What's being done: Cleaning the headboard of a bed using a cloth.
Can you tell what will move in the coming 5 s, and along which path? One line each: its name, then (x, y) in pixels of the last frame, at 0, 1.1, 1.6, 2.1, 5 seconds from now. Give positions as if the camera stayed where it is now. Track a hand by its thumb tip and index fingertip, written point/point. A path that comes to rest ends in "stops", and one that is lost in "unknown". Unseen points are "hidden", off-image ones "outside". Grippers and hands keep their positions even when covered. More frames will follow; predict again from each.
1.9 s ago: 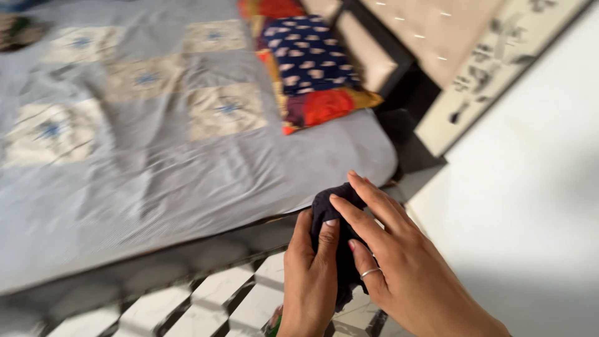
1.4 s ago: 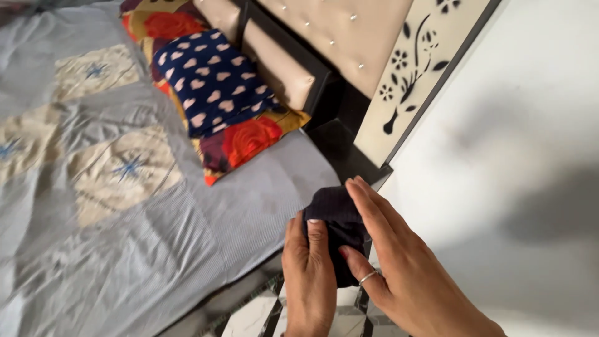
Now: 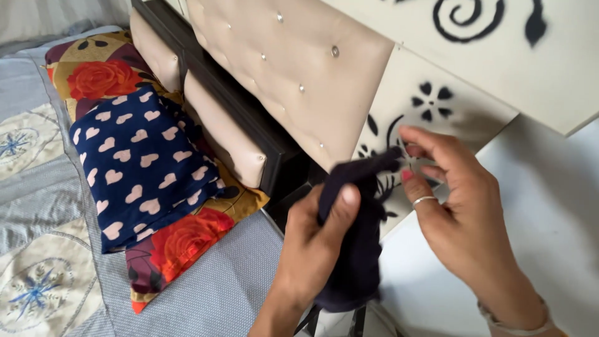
dark navy cloth: (356, 229) outside outside outside outside
left hand: (354, 192)/(362, 210) outside outside outside outside
right hand: (405, 178)/(399, 135) (551, 79)/(578, 9) outside unknown

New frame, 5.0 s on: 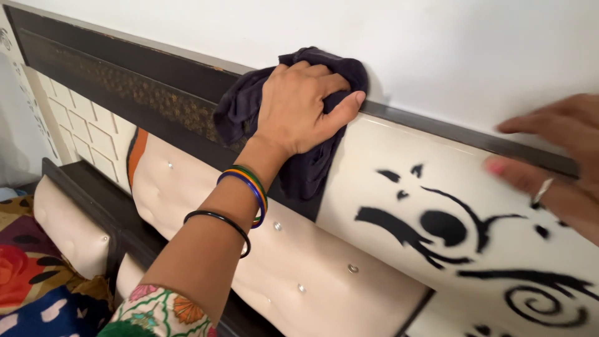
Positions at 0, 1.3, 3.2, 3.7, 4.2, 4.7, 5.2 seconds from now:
dark navy cloth: (295, 122) (246, 100) (156, 84) (219, 113) (193, 121) (307, 186) (190, 125)
left hand: (363, 102)/(348, 94) (297, 79)/(282, 73) (178, 49)/(180, 55) (253, 80)/(245, 69) (188, 93)/(171, 100) (303, 150)/(284, 156) (182, 94)/(163, 99)

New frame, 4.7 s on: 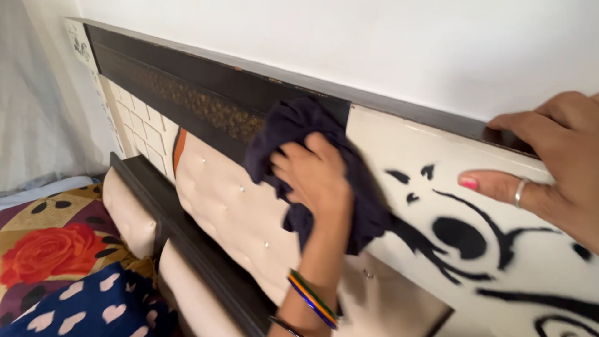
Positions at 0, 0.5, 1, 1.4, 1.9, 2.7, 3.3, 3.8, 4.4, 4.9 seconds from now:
dark navy cloth: (318, 173) (211, 110) (212, 112) (359, 212) (490, 289) outside outside outside outside outside
left hand: (313, 135)/(296, 141) (203, 80)/(187, 86) (204, 81)/(191, 91) (368, 189)/(356, 195) outside/(527, 269) outside outside outside outside (572, 292)/(513, 305)

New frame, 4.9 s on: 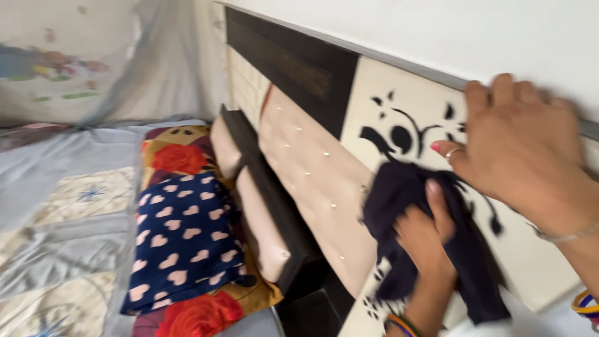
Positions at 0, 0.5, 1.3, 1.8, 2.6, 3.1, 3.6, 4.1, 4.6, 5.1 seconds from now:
dark navy cloth: (431, 234) (418, 234) (390, 163) (369, 158) (320, 115) (317, 122) (304, 115) (299, 110) (297, 109) (294, 117)
left hand: (435, 188)/(423, 213) (424, 190)/(411, 192) (410, 115)/(404, 125) (379, 107)/(371, 126) (338, 104)/(339, 98) (325, 101)/(325, 106) (328, 104)/(327, 98) (313, 77)/(313, 87) (305, 71)/(297, 77) (311, 96)/(303, 100)
right hand: (442, 150)/(482, 96) (446, 153)/(487, 97) (453, 157)/(492, 99) (444, 154)/(494, 96) (378, 90)/(399, 64) (365, 94)/(396, 74) (336, 68)/(338, 45) (339, 70)/(341, 49) (339, 68)/(340, 47) (346, 73)/(347, 52)

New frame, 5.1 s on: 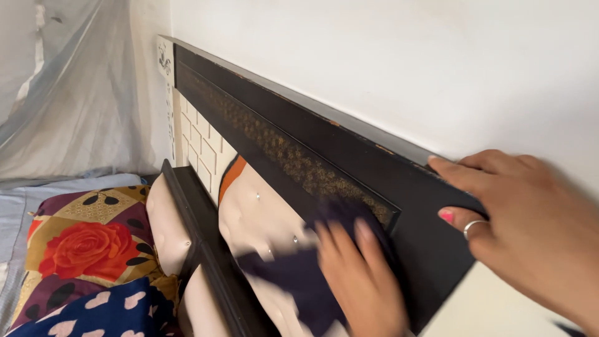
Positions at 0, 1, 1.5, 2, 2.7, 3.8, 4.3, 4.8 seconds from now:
dark navy cloth: (323, 262) (316, 272) (350, 292) (320, 284) (353, 334) outside (334, 263) (280, 224)
left hand: (360, 228)/(333, 221) (322, 236)/(315, 231) (386, 298)/(360, 268) (336, 245)/(319, 228) (392, 304)/(382, 285) outside/(412, 305) (362, 276)/(352, 252) (284, 207)/(278, 201)
right hand: (454, 211)/(442, 162) (446, 205)/(435, 157) (447, 203)/(435, 159) (437, 206)/(430, 165) (537, 237)/(512, 198) (531, 232)/(514, 194) (349, 135)/(362, 114) (297, 128)/(306, 106)

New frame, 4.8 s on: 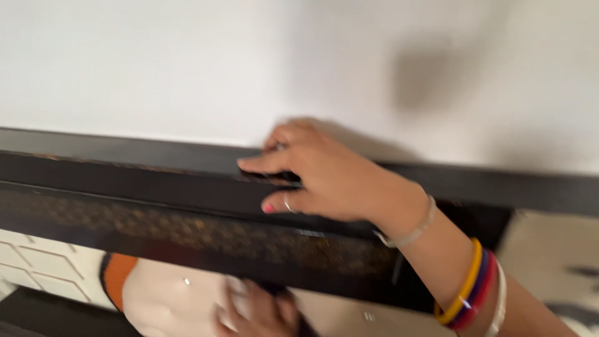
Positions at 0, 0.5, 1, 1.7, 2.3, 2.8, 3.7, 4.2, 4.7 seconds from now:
dark navy cloth: (281, 307) (282, 327) (268, 278) (254, 329) (181, 336) (199, 310) (188, 300) (228, 307) (194, 307)
left hand: (268, 283)/(253, 281) (222, 310)/(227, 301) (292, 259)/(255, 233) (204, 281)/(195, 276) (162, 318)/(158, 314) (179, 278)/(167, 282) (207, 260)/(183, 257) (239, 268)/(217, 258) (149, 266)/(140, 261)
right hand: (265, 215)/(244, 166) (278, 214)/(256, 170) (324, 238)/(299, 200) (355, 253)/(322, 202) (309, 248)/(275, 199) (283, 236)/(264, 207) (247, 216)/(243, 189) (248, 210)/(240, 183) (233, 219)/(223, 190)

